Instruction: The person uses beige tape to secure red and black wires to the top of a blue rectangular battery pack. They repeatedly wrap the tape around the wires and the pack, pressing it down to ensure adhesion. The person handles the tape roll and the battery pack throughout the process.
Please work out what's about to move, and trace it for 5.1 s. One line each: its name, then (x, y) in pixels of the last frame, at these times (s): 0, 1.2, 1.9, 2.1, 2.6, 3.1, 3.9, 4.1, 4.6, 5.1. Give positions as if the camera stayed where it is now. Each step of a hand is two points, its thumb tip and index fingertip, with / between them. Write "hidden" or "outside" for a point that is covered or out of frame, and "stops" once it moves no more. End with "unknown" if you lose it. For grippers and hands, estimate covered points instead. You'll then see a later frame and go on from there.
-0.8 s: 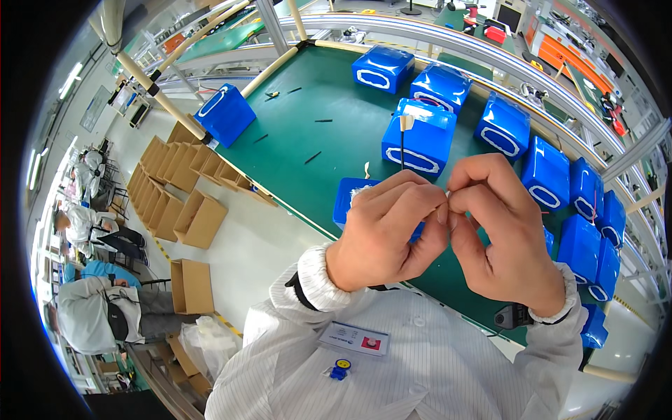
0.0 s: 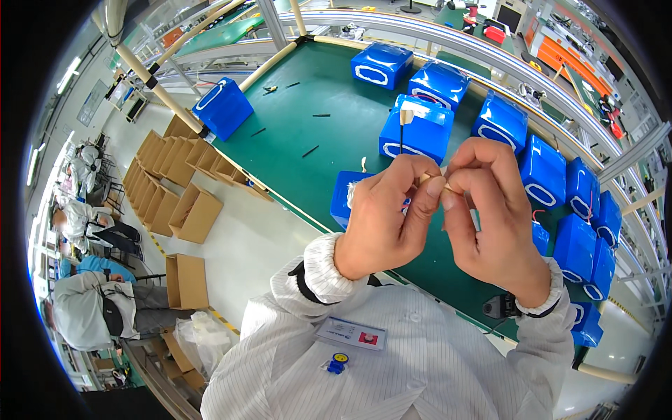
piece of beige tape: (438, 183) (435, 176) (415, 171) (411, 173) (380, 160) (365, 169) (389, 170) (390, 166) (440, 149) (440, 149)
red wire: hidden hidden (408, 184) (401, 186) (385, 191) (372, 185) (394, 188) (395, 183) (419, 189) (419, 189)
left hand: (436, 184)/(430, 177) (420, 188)/(374, 113) (420, 189)/(405, 172) (406, 184)/(399, 173) (376, 167)/(382, 160) (361, 182)/(364, 165) (385, 185)/(383, 165) (392, 192)/(388, 162) (376, 169)/(378, 146) (318, 221)/(316, 212)
right hand: (448, 194)/(456, 190) (456, 182)/(454, 168) (422, 172)/(420, 165) (420, 175)/(416, 166) (393, 193)/(394, 172) (373, 201)/(376, 191) (381, 201)/(384, 192) (385, 197)/(385, 188) (427, 210)/(429, 179) (474, 203)/(472, 187)

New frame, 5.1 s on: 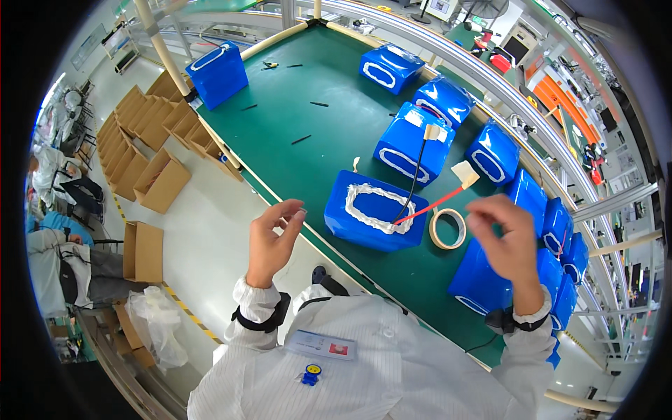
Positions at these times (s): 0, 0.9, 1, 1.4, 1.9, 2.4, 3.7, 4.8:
blue battery pack with wires: (376, 211) (376, 211) (376, 211) (376, 211) (376, 211) (376, 211) (384, 208) (274, 103)
piece of beige tape: (465, 174) (457, 206) (452, 208) (446, 219) (445, 221) (470, 189) (471, 167) (265, 27)
red wire: (430, 206) (423, 209) (422, 210) (424, 214) (424, 213) (431, 209) (442, 198) (280, 53)
left hand: (300, 215)/(299, 204) (304, 200)/(307, 194) (305, 201)/(310, 193) (312, 199)/(315, 191) (317, 201)/(319, 193) (314, 198)/(317, 191) (309, 219)/(301, 172) (275, 129)/(252, 102)
right hand: (468, 226)/(469, 210) (440, 226)/(457, 213) (436, 229)/(453, 214) (432, 244)/(451, 229) (431, 242)/(450, 231) (466, 206)/(473, 203) (385, 251)/(407, 208) (311, 116)/(299, 97)

